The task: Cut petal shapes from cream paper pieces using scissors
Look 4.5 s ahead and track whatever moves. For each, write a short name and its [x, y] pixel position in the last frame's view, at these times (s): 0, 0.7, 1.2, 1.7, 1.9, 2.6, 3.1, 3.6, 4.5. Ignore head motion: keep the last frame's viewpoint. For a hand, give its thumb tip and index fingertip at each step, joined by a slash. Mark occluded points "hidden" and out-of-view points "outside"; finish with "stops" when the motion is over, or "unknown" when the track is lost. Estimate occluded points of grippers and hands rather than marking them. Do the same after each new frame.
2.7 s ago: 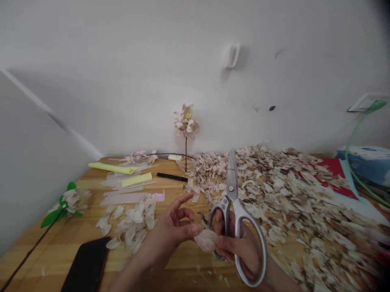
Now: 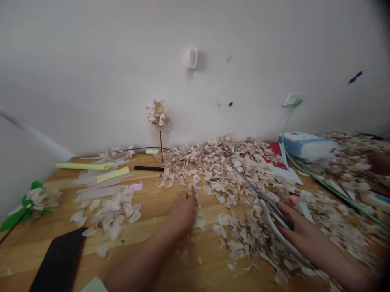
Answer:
silver scissors: [269, 209] [220, 176] [218, 174] [206, 178] [201, 179] [202, 176] [200, 178] [199, 177] [200, 175]
cream papery petal piece: hidden hidden hidden [197, 186] [193, 193] [193, 191] [194, 195] [190, 188] [190, 187]
right hand: [270, 219]/[269, 211] [220, 179]/[223, 178] [215, 177]/[216, 178] [198, 184]/[204, 180] [197, 190]/[199, 184] [194, 188]/[199, 180] [194, 192]/[199, 182] [189, 188]/[197, 180] [190, 183]/[199, 179]

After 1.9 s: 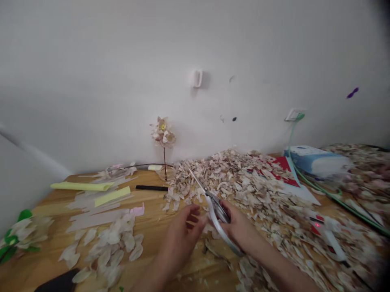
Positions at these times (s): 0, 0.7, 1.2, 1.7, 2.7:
left hand: [203, 219]/[202, 210] [198, 219]/[205, 210] [200, 224]/[209, 216] [198, 220]/[201, 208] [201, 213]/[201, 207]
right hand: [210, 221]/[211, 212] [206, 218]/[211, 208] [206, 224]/[211, 209] [201, 219]/[209, 208] [202, 213]/[211, 206]

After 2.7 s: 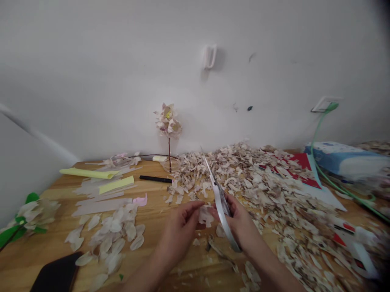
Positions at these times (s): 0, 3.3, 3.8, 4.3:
silver scissors: [219, 200] [219, 215] [222, 225] [226, 236]
cream papery petal piece: [206, 216] [169, 190] [186, 201] [184, 201]
left hand: [206, 211]/[206, 204] [164, 184]/[166, 183] [186, 195]/[186, 196] [185, 193]/[184, 194]
right hand: [207, 211]/[217, 204] [218, 238]/[213, 215] unknown

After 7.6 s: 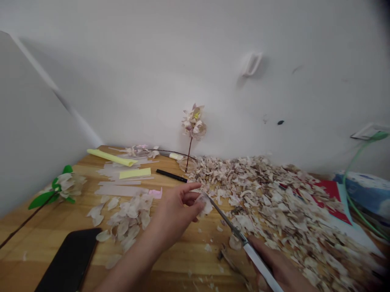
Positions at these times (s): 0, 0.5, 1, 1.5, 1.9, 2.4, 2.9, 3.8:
silver scissors: [241, 238] [246, 239] [247, 243] [245, 243] [244, 242] [254, 221] [251, 221] [243, 236]
cream papery petal piece: [205, 204] [203, 206] [201, 212] [199, 213] [199, 214] [219, 235] [227, 230] [204, 191]
left hand: [207, 203]/[202, 185] [205, 203]/[201, 184] [203, 205]/[201, 189] [204, 202]/[201, 184] [207, 205]/[202, 185] [218, 227]/[214, 196] [229, 227]/[216, 201] [204, 185]/[192, 175]
right hand: [248, 269]/[237, 239] [255, 271]/[244, 243] [259, 276]/[251, 252] [258, 278]/[243, 249] [270, 278]/[244, 245] [236, 235]/[243, 237] [231, 232]/[242, 232] [245, 262]/[244, 242]

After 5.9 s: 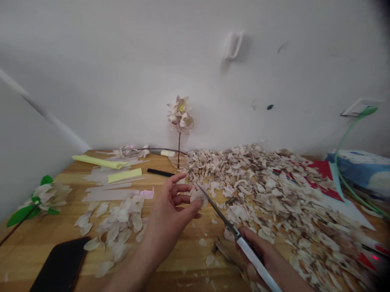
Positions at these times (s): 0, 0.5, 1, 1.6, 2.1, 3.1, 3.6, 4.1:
silver scissors: [235, 233] [236, 233] [238, 236] [242, 239] [246, 242] [241, 246] [244, 249] [250, 218]
cream papery petal piece: [197, 196] [199, 196] [197, 199] [195, 208] [195, 216] [195, 232] [195, 235] [217, 211]
left hand: [204, 199]/[188, 175] [200, 194]/[183, 175] [198, 195]/[181, 172] [195, 204]/[181, 176] [196, 211]/[183, 179] [196, 225]/[186, 184] [195, 229]/[186, 185] [219, 209]/[201, 188]
right hand: [244, 265]/[236, 250] [248, 268]/[238, 253] [248, 269]/[240, 257] [254, 271]/[248, 261] [265, 276]/[249, 257] [263, 282]/[243, 254] [270, 287]/[256, 271] [234, 234]/[239, 228]

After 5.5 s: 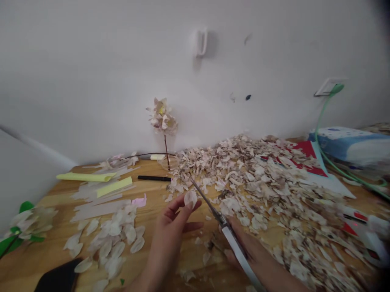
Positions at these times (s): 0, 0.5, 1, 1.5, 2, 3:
silver scissors: [224, 225] [222, 228] [220, 232] [222, 230] [232, 219] hidden
left hand: [194, 202]/[194, 195] [192, 201]/[191, 192] [195, 202]/[191, 193] [192, 205]/[191, 193] [196, 201]/[197, 201] [184, 207]/[187, 210]

